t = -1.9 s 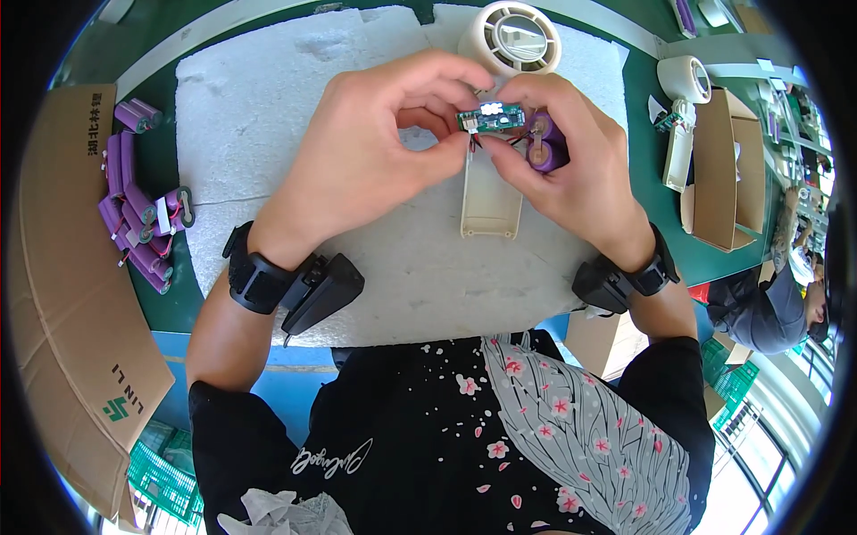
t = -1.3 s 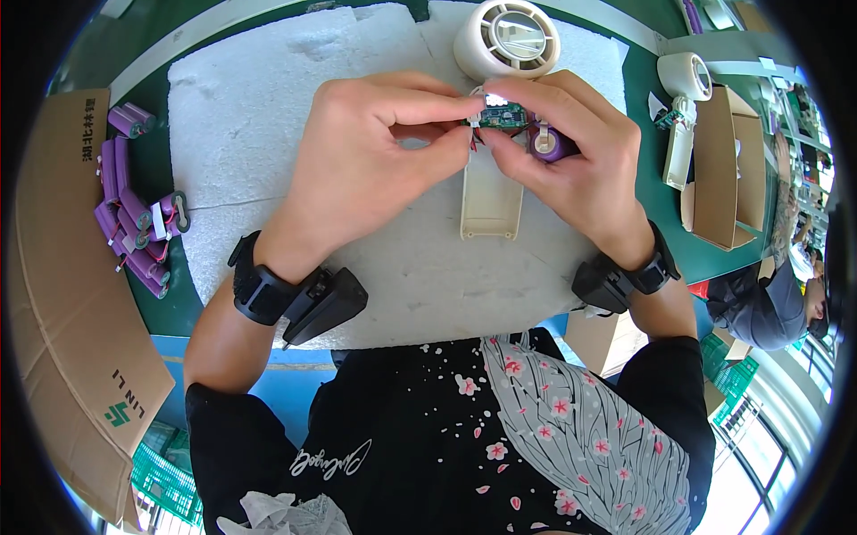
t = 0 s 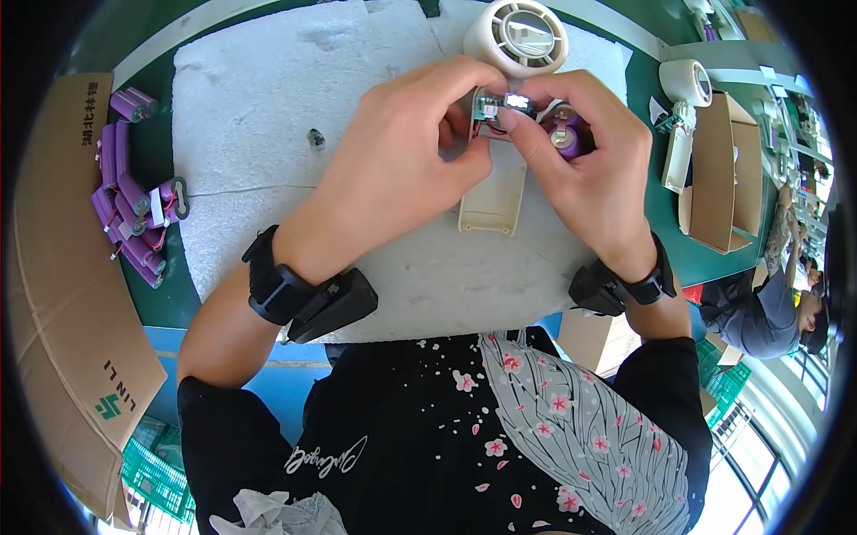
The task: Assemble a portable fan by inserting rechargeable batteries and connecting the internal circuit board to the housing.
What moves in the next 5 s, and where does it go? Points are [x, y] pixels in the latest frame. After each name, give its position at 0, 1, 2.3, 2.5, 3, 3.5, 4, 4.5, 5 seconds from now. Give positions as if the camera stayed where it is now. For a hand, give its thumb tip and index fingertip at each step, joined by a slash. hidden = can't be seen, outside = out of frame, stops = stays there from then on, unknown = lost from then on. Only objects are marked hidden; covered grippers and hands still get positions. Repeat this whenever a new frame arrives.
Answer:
cream handheld fan housing: [503, 96] [502, 102] [492, 91] [490, 90] [487, 88] [466, 64] [464, 72] [461, 76] [457, 77]
small green circuit board: [501, 108] [495, 119] [500, 111] [501, 110] [494, 113] [465, 83] [462, 92] [456, 92] [454, 92]
purple two-cell battery pack: [568, 134] [563, 139] [561, 134] [564, 140] [564, 167] [540, 121] [533, 125] [528, 123] [524, 124]
white adhesive backing paper: hidden hidden hidden hidden hidden [553, 121] [541, 121] [534, 117] [531, 118]
left hand: [478, 138]/[501, 88] [474, 143]/[497, 94] [470, 112]/[504, 92] [474, 111]/[510, 90] [461, 107]/[500, 94] [442, 103]/[486, 70] [437, 114]/[478, 78] [433, 113]/[471, 76] [431, 111]/[468, 75]
right hand: [510, 117]/[523, 91] [509, 124]/[520, 103] [516, 128]/[538, 111] [517, 135]/[538, 119] [532, 201]/[516, 144] [571, 112]/[564, 97] [551, 152]/[556, 143] [548, 146]/[556, 141] [545, 144]/[554, 141]

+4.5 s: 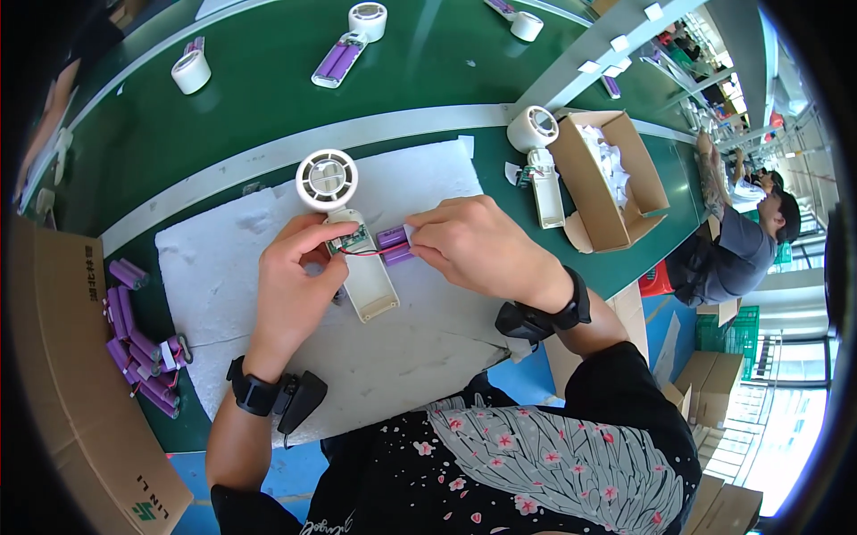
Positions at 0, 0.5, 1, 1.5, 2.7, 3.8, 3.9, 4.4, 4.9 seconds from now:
cream handheld fan housing: [347, 227] [345, 237] [319, 249] [318, 246] [307, 257] [307, 261] [306, 257] [309, 258] [329, 178]
small green circuit board: [348, 239] [348, 239] [353, 237] [353, 235] [359, 238] [354, 242] [353, 240] [362, 242] [369, 165]
purple two-cell battery pack: [403, 242] [401, 244] [416, 237] [417, 253] [370, 291] [348, 289] [345, 287] [349, 296] [347, 215]
left hand: [339, 259]/[354, 224] [337, 258]/[353, 224] [342, 255]/[358, 219] [344, 255]/[360, 218] [347, 251]/[358, 223] [355, 273]/[364, 228] [358, 274]/[362, 224] [366, 278]/[368, 228] [346, 238]/[339, 188]
right hand: [428, 251]/[432, 244] [426, 250]/[431, 245] [608, 135]/[608, 124] [415, 271]/[385, 232] [411, 326]/[366, 259] [403, 309]/[373, 268] [398, 306]/[368, 258] [402, 313]/[359, 256] [393, 227]/[378, 172]

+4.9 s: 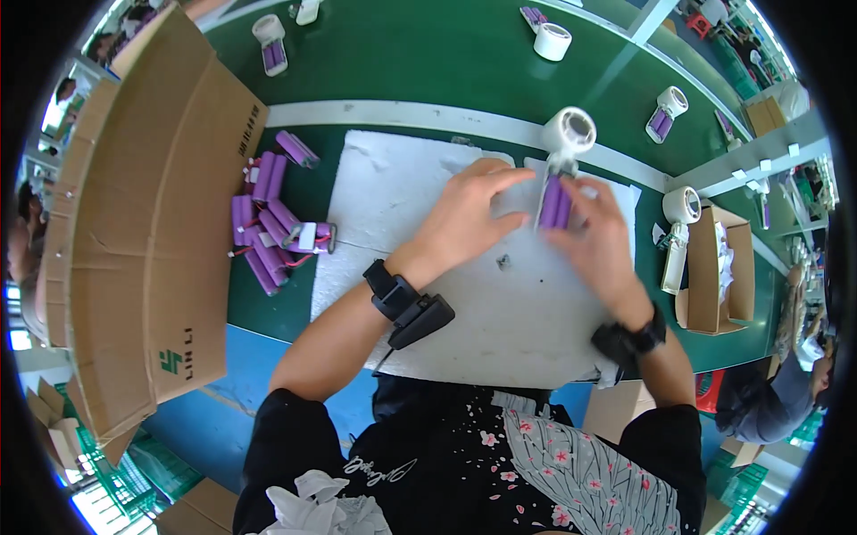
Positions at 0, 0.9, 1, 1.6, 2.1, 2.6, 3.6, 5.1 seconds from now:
cream handheld fan housing: [562, 167] [693, 130] [693, 130] [693, 130] [693, 130] [693, 130] [693, 130] hidden
purple two-cell battery pack: [556, 202] [692, 145] [692, 145] [692, 145] [692, 145] [692, 145] [692, 145] hidden
cream handheld fan housing: [309, 9] [309, 9] [309, 9] [309, 9] [309, 9] [309, 9] [525, 142] [558, 228]
small green circuit board: hidden hidden hidden hidden hidden hidden [515, 142] [543, 231]
purple two-cell battery pack: [296, 148] [296, 153] [293, 153] [325, 120] [581, 206] [574, 207] [599, 218] [581, 260]
white adhesive backing paper: hidden hidden hidden [316, 124] [564, 204] [561, 214] [589, 221] hidden
left hand: [524, 221]/[537, 179] [281, 166]/[305, 148] [281, 163]/[303, 147] [309, 113]/[302, 101] [558, 189]/[563, 175] [395, 29]/[377, 9] [534, 201]/[503, 188] [528, 254]/[553, 246]
right hand: [557, 232]/[567, 182] [567, 220]/[567, 207] [567, 222]/[566, 209] [562, 226]/[556, 215] [589, 213]/[568, 184] [581, 210]/[573, 183] [598, 184]/[579, 187] [557, 258]/[560, 252]

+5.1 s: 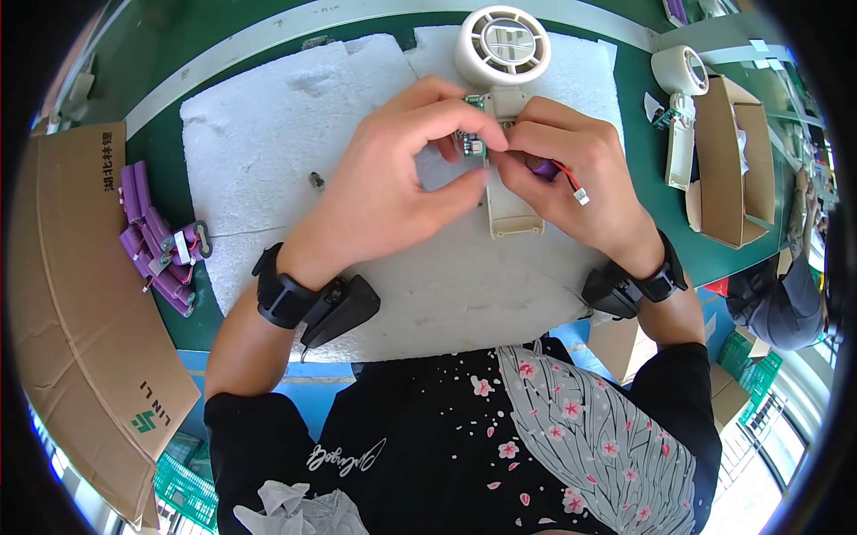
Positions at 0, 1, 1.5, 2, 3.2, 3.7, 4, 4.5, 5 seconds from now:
small green circuit board: [473, 127] [474, 136] [452, 134] [453, 135] [467, 121] [491, 126] [492, 125] [498, 126] [499, 126]
purple two-cell battery pack: [541, 163] [550, 167] [561, 169] [564, 160] [563, 158] [539, 183] [538, 184] [539, 177] [535, 176]
left hand: [457, 164]/[492, 147] [489, 147]/[486, 144] [468, 154]/[480, 139] [466, 156]/[480, 131] [465, 156]/[475, 109] [462, 155]/[495, 101] [466, 153]/[486, 99] [463, 152]/[478, 118] [461, 151]/[480, 121]
right hand: [506, 160]/[507, 152] [505, 160]/[501, 127] [501, 160]/[497, 144] [504, 154]/[494, 138] [507, 152]/[500, 143] [499, 146]/[499, 108] [499, 150]/[502, 107] [498, 148]/[501, 99] [495, 151]/[489, 102]

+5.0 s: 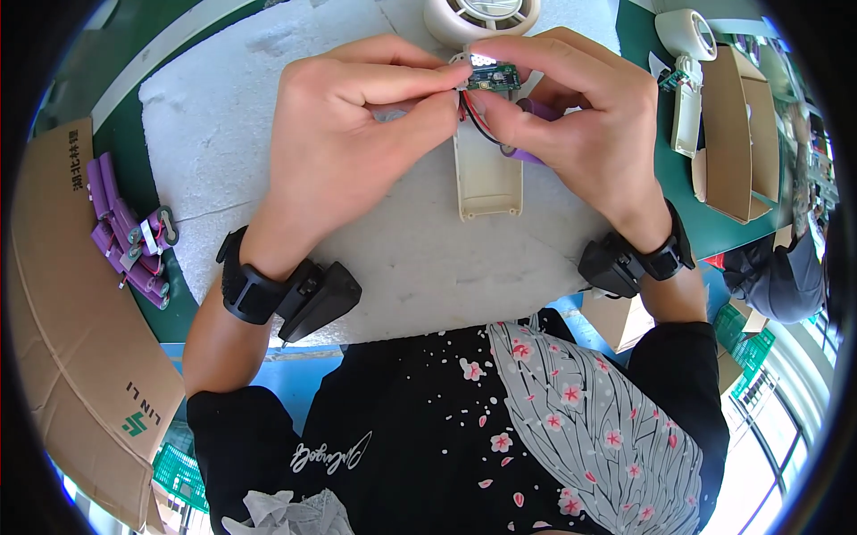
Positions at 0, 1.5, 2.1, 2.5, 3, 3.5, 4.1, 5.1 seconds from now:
cream handheld fan housing: [485, 75] [491, 77] [486, 78] [487, 82] [447, 62] stops
small green circuit board: [489, 76] [495, 88] [487, 89] [481, 93] [445, 59] [445, 62] [445, 58] [448, 75]
purple two-cell battery pack: [532, 132] [546, 140] [538, 142] [551, 153] [539, 110] [531, 95] [534, 91] [533, 99]
left hand: [445, 105]/[467, 71] [461, 117]/[467, 75] [456, 118]/[483, 75] [454, 118]/[496, 83] [423, 91]/[461, 50] [416, 89]/[444, 44] [420, 89]/[450, 48] [429, 98]/[463, 65]
right hand: [485, 105]/[477, 49] [512, 99]/[504, 65] [507, 100]/[503, 65] [502, 104]/[514, 74] [525, 118]/[516, 53] [558, 103]/[565, 90] [569, 96]/[571, 87] [556, 110]/[563, 105]

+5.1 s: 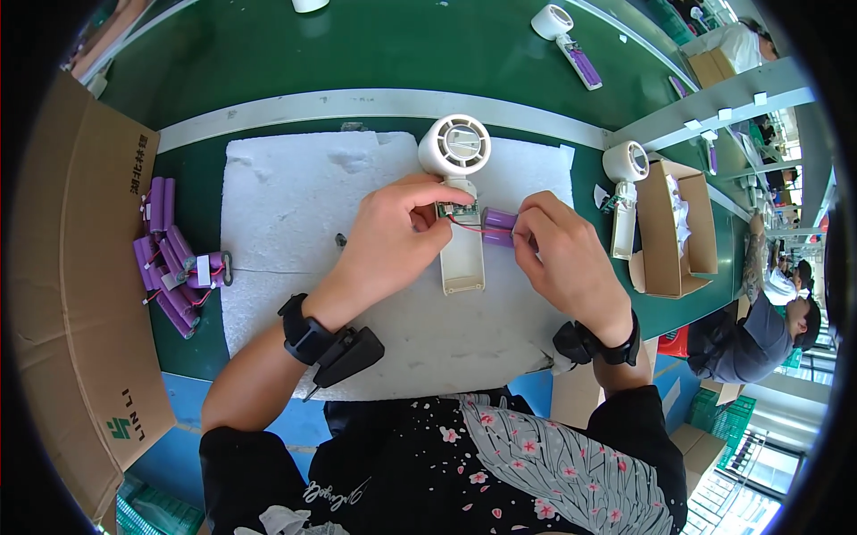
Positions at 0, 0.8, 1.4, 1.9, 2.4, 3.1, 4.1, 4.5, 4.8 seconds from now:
purple two-cell battery pack: [509, 229] [513, 224] [516, 269] [523, 244] [476, 269] [471, 256] [470, 247] stops
left hand: [442, 224]/[467, 203] [438, 222]/[463, 196] [437, 220]/[463, 190] [451, 222]/[465, 191] [440, 218]/[463, 193] [441, 216]/[472, 195] [459, 242]/[477, 197] stops
right hand: [524, 236]/[528, 232] [622, 210]/[627, 179] [508, 275]/[478, 215] [548, 294]/[490, 199] [490, 316]/[469, 234] [492, 292]/[476, 248] [484, 279]/[493, 244] [474, 278]/[468, 212] [472, 286]/[458, 210]

